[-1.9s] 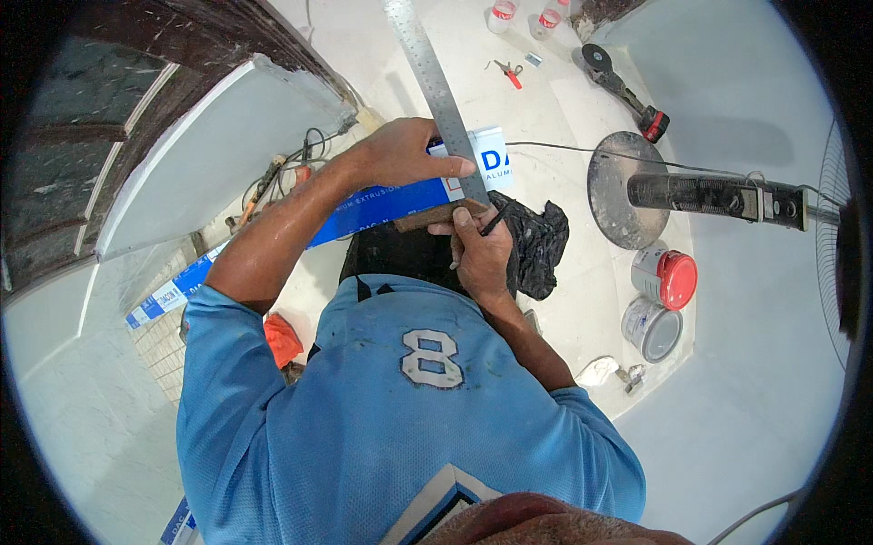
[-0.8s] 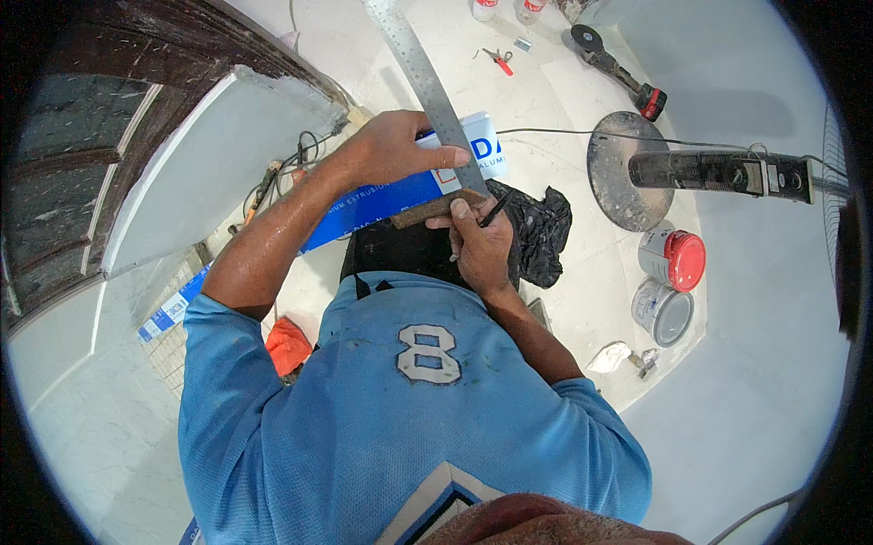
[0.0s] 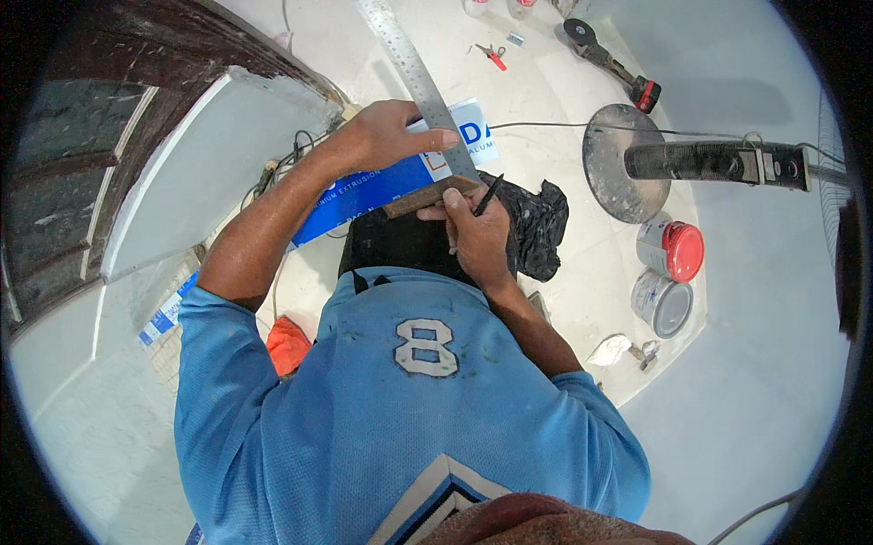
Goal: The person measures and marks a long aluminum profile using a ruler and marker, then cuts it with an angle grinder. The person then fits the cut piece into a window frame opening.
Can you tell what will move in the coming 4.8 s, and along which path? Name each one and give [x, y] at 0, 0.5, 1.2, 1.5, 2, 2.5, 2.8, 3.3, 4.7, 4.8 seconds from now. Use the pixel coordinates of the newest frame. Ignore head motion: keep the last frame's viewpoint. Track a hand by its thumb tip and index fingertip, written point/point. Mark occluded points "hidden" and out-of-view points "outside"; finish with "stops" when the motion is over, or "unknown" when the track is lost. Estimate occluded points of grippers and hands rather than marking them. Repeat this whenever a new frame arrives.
black marker with white end: [488, 195] [525, 149] [500, 167] [502, 170] [504, 173] [509, 157] [469, 126] [479, 147] [498, 165] [497, 167]
left hand: [450, 142]/[422, 129] [454, 140]/[433, 126] [458, 144]/[433, 127] [458, 147]/[434, 125] [455, 143]/[438, 123] [454, 139]/[437, 120] [452, 140]/[439, 127] [452, 139]/[435, 128] [438, 135]/[410, 150] [438, 134]/[412, 150]
right hand: [457, 189]/[446, 186] [491, 163]/[503, 163] [467, 174]/[462, 178] [465, 174]/[463, 178] [467, 175]/[464, 176] [503, 174]/[506, 156] [488, 156]/[485, 126] [503, 177]/[502, 159] [449, 163]/[450, 167] [449, 164]/[452, 169]

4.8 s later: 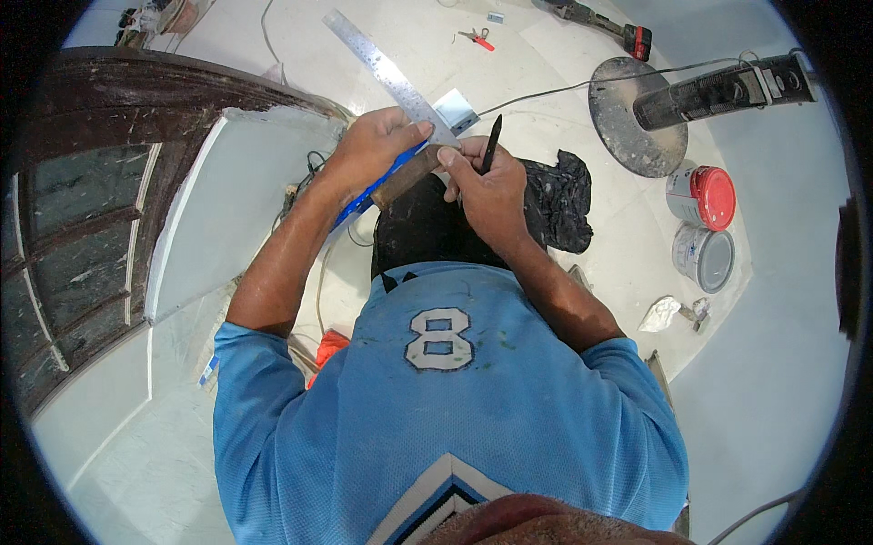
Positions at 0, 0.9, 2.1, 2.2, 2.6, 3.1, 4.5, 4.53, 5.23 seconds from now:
long aluminum profile with blue and white film: [352, 211] [332, 231] [367, 213] [364, 214] [304, 273] [301, 291] [334, 276] [334, 278] [314, 304]
steel try square ruler with brown handle: [412, 101] [411, 92] [423, 101] [442, 97] [576, 83] [578, 48] [545, 113] [541, 110] [433, 122]
black marker with white end: [491, 143] [485, 135] [497, 136] [523, 137] hidden hidden [634, 92] [630, 90] [503, 130]
left hand: [428, 125]/[408, 146] [438, 126]/[424, 139] [448, 134]/[436, 142] [445, 140]/[436, 141] [460, 159]/[469, 142] [498, 161]/[486, 150] [434, 234]/[430, 189] [432, 237]/[428, 190] [443, 243]/[431, 201]
right hand: [443, 151]/[448, 156] [500, 155]/[499, 141] [461, 151]/[463, 152] [481, 149]/[483, 148] [603, 126]/[602, 125] [617, 105]/[605, 100] [610, 111]/[607, 115] [606, 107]/[604, 110] [489, 151]/[495, 150]

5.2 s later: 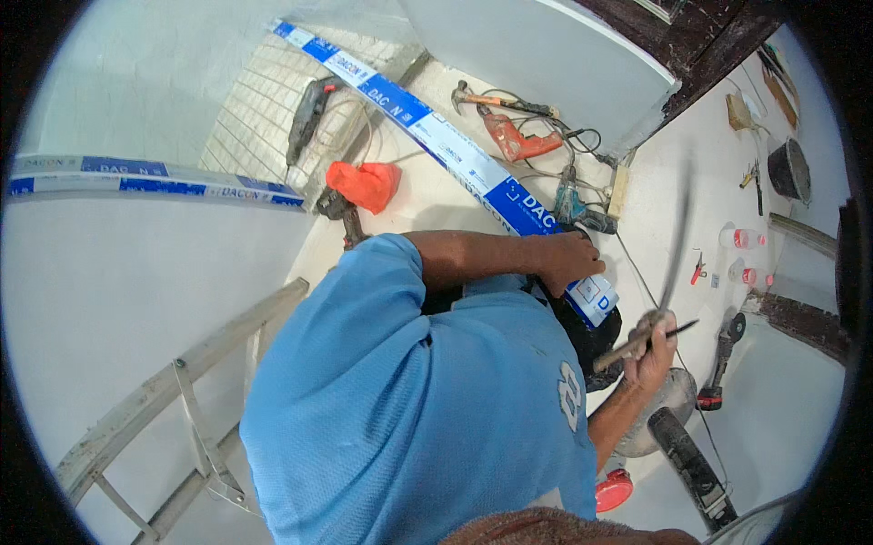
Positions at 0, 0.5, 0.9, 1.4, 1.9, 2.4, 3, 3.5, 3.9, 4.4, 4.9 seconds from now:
long aluminum profile with blue and white film: [471, 168] [509, 162] [534, 143] [552, 141] stops
steel try square ruler with brown handle: [674, 272] [680, 321] [627, 319] [615, 296] [616, 291] [629, 290] [608, 299] [610, 299] [605, 298] [606, 292] [606, 287]
black marker with white end: [677, 331] [669, 366] [616, 361] [605, 342] [605, 324] [619, 316] [653, 295] [661, 230] [664, 218] stops
left hand: [553, 286]/[589, 267] [583, 270]/[611, 249] [604, 227]/[622, 213] [621, 242]/[628, 221] [638, 251]/[645, 257] [651, 252]/[660, 262] [632, 251]/[639, 258] [632, 252]/[639, 256] [629, 252]/[634, 259] [630, 247]/[634, 247] [629, 246]/[634, 248]
right hand: [662, 324]/[658, 325] [648, 355]/[646, 356] [602, 346]/[598, 348] [592, 329]/[585, 333] [593, 324]/[587, 333] [602, 310]/[600, 317] [638, 292]/[631, 298] [652, 224]/[641, 236] [652, 213]/[644, 231] stops

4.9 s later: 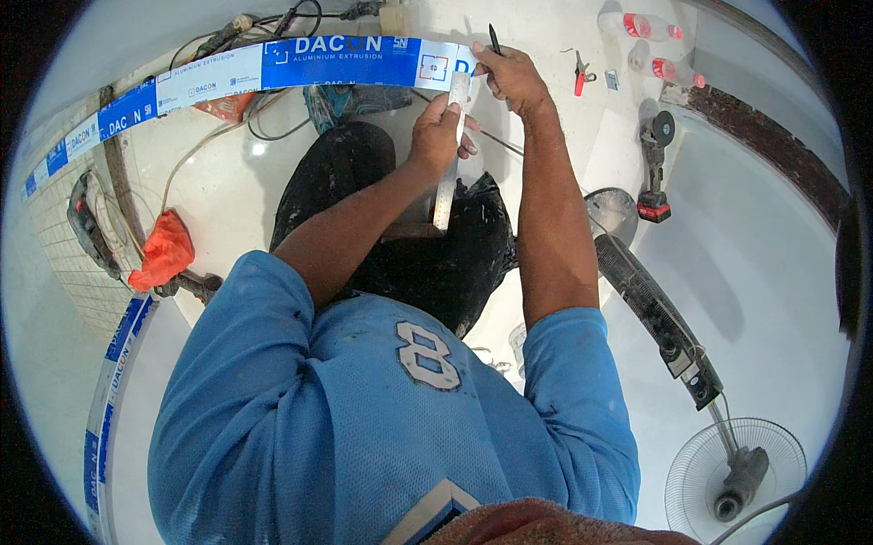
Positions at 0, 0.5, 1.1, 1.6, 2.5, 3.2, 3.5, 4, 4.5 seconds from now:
long aluminum profile with blue and white film: [250, 68] [249, 70] [249, 70] [249, 70] [249, 70] [249, 70] [249, 70] [249, 70] [235, 78]
steel try square ruler with brown handle: [447, 174] [448, 176] [447, 176] [448, 174] [447, 175] [448, 175] [447, 174] [484, 176] [560, 142]
black marker with white end: [495, 41] [538, 37] [511, 43] [497, 43] [495, 43] [506, 48] [533, 73] [519, 217] [622, 219]
left hand: [455, 106]/[467, 101] [453, 107]/[464, 102] [456, 107]/[465, 101] [455, 106]/[465, 100] [455, 105]/[466, 102] [454, 105]/[463, 98] [454, 105]/[463, 99] [444, 77]/[458, 75] [394, 85]/[407, 36]
right hand: [476, 46]/[477, 63] [531, 40]/[518, 20] [491, 45]/[479, 51] [470, 53]/[466, 58] [466, 55]/[464, 58] [480, 54]/[475, 50] [513, 76]/[506, 71] [504, 230]/[489, 218] [600, 217]/[585, 212]

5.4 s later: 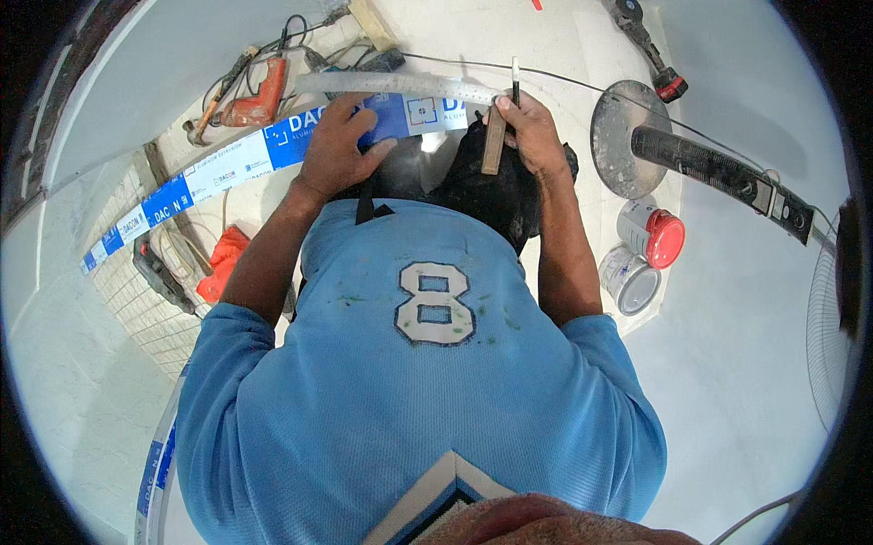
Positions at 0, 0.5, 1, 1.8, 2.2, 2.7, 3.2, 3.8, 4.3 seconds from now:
long aluminum profile with blue and white film: [266, 150] [264, 148] [245, 149] stops
black marker with white end: [516, 86] [491, 69] [482, 73] [481, 73] [483, 76] [482, 76] [482, 76] [538, 93] [495, 129]
left hand: [387, 143]/[373, 120] [389, 137]/[397, 69] [412, 97]/[391, 81] [420, 95]/[431, 78] [417, 97]/[431, 76] [418, 99]/[431, 78] [419, 99]/[431, 78] [422, 99]/[439, 78] [423, 101]/[446, 82]
right hand: [497, 98]/[489, 104] [475, 83]/[469, 93] [468, 91]/[460, 97] [465, 90]/[464, 96] [466, 91]/[463, 96] [466, 92]/[462, 96] [467, 91]/[463, 96] [519, 92]/[519, 97] [473, 117]/[481, 106]

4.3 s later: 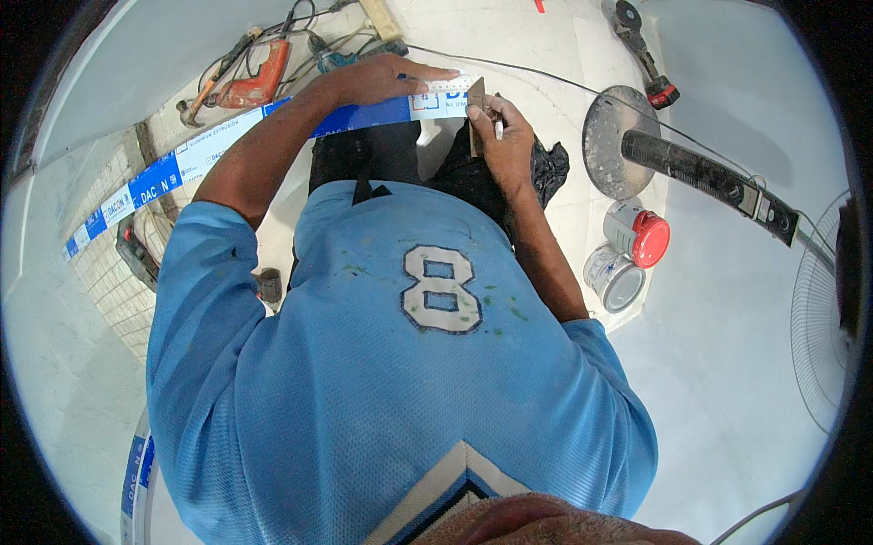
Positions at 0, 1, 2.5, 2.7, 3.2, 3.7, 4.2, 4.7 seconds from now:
steel try square ruler with brown handle: [439, 84] [438, 87] [437, 87] [439, 83] [439, 101] [437, 102] [438, 104] [600, 97]
black marker with white end: [496, 123] [537, 147] [520, 119] [514, 99] [523, 115] [502, 107] [491, 115] [644, 169]
left hand: [428, 91]/[451, 75] [426, 91]/[450, 74] [429, 94]/[453, 68] [429, 95]/[450, 58] [420, 104]/[431, 65] [420, 105]/[425, 75] [423, 106]/[424, 79] [403, 104]/[408, 80]
right hand: [477, 109]/[484, 100] [512, 111]/[507, 104] [506, 102]/[507, 92] [492, 89]/[498, 75] [497, 98]/[503, 84] [477, 96]/[475, 90] [471, 114]/[481, 109] [627, 154]/[631, 147]

